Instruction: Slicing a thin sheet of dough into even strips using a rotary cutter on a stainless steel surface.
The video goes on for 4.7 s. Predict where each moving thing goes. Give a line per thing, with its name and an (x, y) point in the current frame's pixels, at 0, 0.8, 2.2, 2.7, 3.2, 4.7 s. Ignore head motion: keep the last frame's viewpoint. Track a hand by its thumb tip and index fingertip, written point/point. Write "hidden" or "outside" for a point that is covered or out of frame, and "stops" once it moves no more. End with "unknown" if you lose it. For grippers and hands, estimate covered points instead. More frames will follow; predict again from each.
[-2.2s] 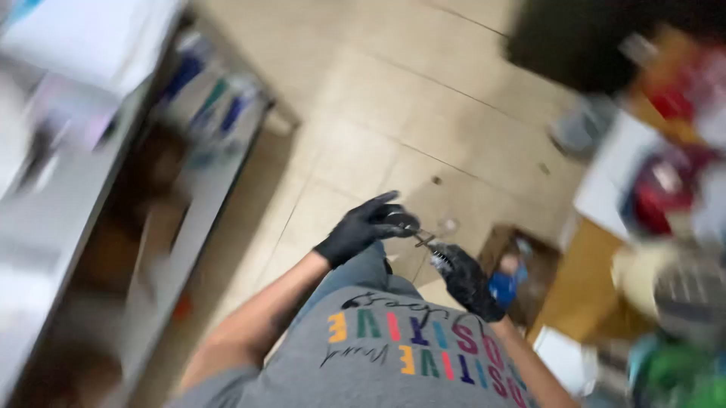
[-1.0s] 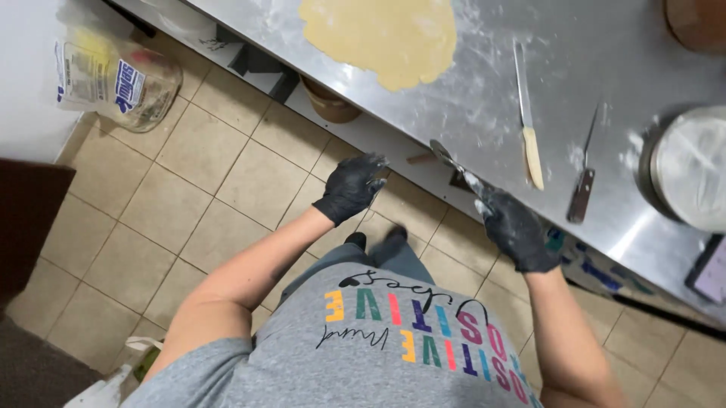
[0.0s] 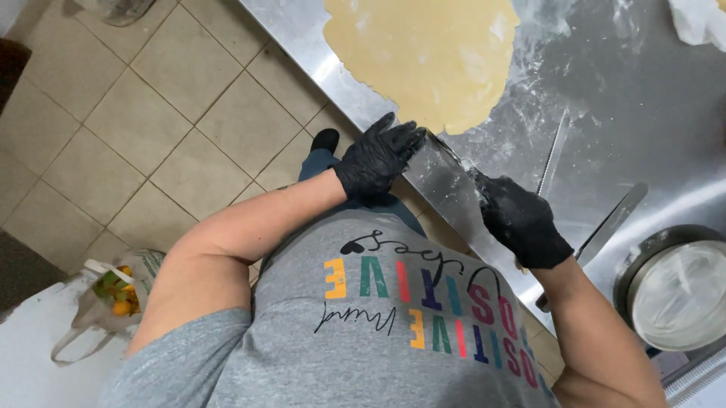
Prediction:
rotary dough cutter: (459, 162) (448, 151) (525, 145) (507, 202) (508, 192) (455, 149)
dough trimmings: hidden hidden (401, 156) (311, 10) (297, 22) (297, 22)
left hand: (396, 184)/(419, 138) (418, 178)/(434, 163) (393, 166)/(393, 160) (342, 46)/(346, 26) (426, 215)/(455, 180) (424, 192)/(451, 167)
right hand: (489, 202)/(481, 182) (476, 188)/(470, 170) (520, 190)/(527, 168) (526, 233)/(528, 221) (524, 218)/(530, 214) (479, 183)/(479, 166)

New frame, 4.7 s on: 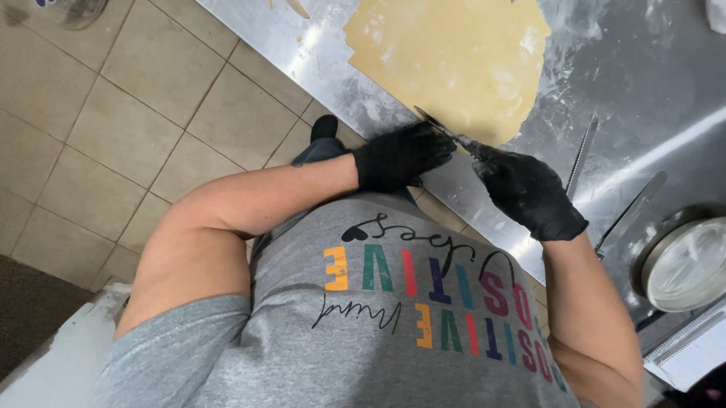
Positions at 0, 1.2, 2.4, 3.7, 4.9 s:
rotary dough cutter: (454, 136) (421, 109) (486, 165) (449, 134) (422, 104)
right hand: (479, 170)/(478, 153) (453, 138)/(445, 116) (507, 199)/(510, 186) (472, 164)/(467, 146) (450, 141)/(440, 116)

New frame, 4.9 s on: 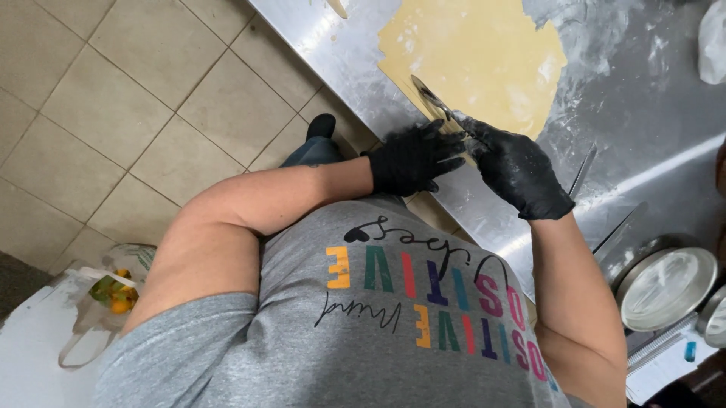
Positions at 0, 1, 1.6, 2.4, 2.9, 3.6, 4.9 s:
rotary dough cutter: (447, 111) (522, 166) (518, 170) (520, 171) (513, 173) (511, 173) (473, 145)
left hand: (435, 188)/(464, 159) (438, 200)/(470, 172) (438, 162)/(459, 117) (432, 169)/(455, 114) (436, 188)/(465, 148) (432, 194)/(463, 164) (424, 184)/(445, 153)
right hand: (472, 151)/(464, 124) (540, 207)/(542, 184) (535, 212)/(540, 194) (532, 208)/(534, 189) (530, 209)/(533, 198) (527, 203)/(527, 188) (492, 176)/(491, 160)

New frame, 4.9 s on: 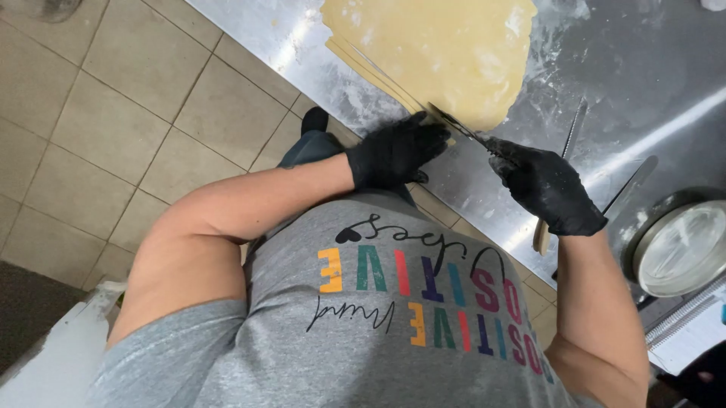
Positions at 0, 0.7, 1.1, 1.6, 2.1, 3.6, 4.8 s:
rotary dough cutter: (471, 135) (468, 133) (468, 130) (469, 129) (461, 123) (428, 97) (511, 113)
left hand: (425, 178)/(444, 144) (433, 174)/(457, 141) (433, 168)/(440, 141) (437, 176)/(446, 156) (418, 158)/(433, 127) (409, 151)/(421, 118) (416, 140)/(428, 102)
right hand: (493, 164)/(491, 148) (492, 166)/(487, 143) (493, 163)/(489, 144) (503, 170)/(493, 144) (484, 159)/(477, 135) (455, 137)/(441, 103) (538, 162)/(537, 131)

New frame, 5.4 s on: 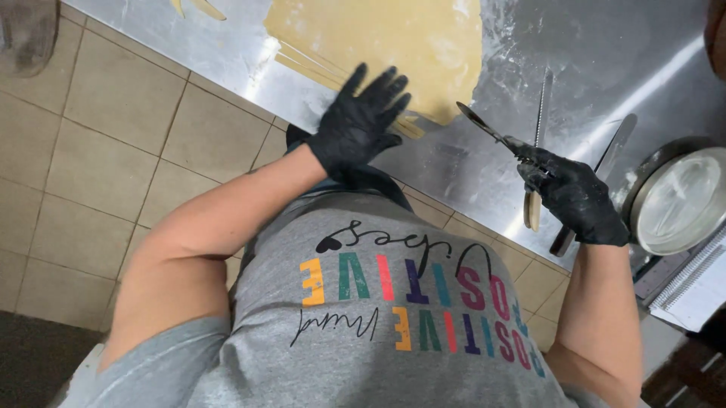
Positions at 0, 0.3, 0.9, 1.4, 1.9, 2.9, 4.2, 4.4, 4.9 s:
rotary dough cutter: (499, 137) (497, 141) (483, 144) (470, 134) (449, 123) (426, 112) (391, 88) (386, 83) (359, 60)
left hand: (400, 145)/(408, 94) (410, 156)/(418, 115) (415, 180)/(436, 142) (422, 173)/(445, 137) (424, 179)/(445, 139) (388, 161)/(396, 118) (333, 92)/(321, 40) (336, 88)/(324, 45) (326, 78)/(319, 59)
right hand: (523, 176)/(524, 154) (519, 174)/(521, 153) (508, 171)/(505, 152) (496, 160)/(493, 144) (476, 148)/(470, 131) (457, 146)/(447, 118) (422, 120)/(404, 89) (417, 117)/(397, 85) (392, 90)/(381, 66)

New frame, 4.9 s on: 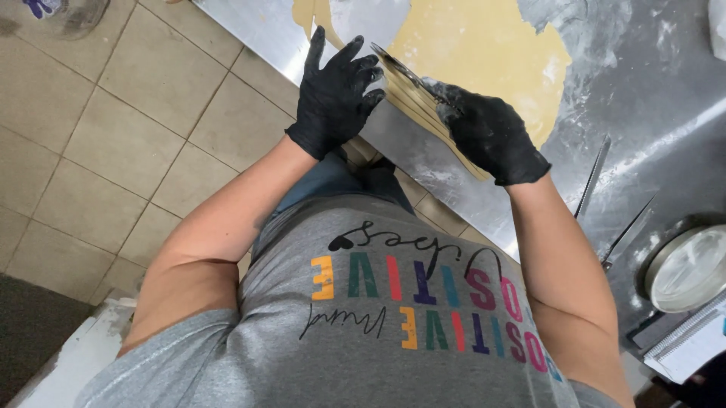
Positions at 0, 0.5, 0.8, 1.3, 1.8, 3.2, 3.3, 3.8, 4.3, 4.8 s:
rotary dough cutter: (415, 79) (509, 119) (542, 175) (535, 168) (514, 153) (469, 125) (467, 123) (453, 111) (437, 95) (421, 74)
left hand: (377, 92)/(374, 73) (400, 110)/(409, 99) (444, 189)/(471, 165) (460, 196)/(492, 164) (459, 198)/(489, 163) (363, 82)/(366, 42) (357, 76)/(357, 31) (369, 76)/(373, 32) (374, 83)/(379, 33) (354, 65)/(360, 29)
right hand: (442, 112)/(434, 88) (544, 164)/(538, 137) (566, 210)/(565, 188) (555, 194)/(553, 180) (552, 190)/(533, 162) (495, 157)/(488, 133) (491, 156)/(485, 131) (479, 148)/(469, 117) (463, 126)/(457, 105) (458, 109)/(440, 80)

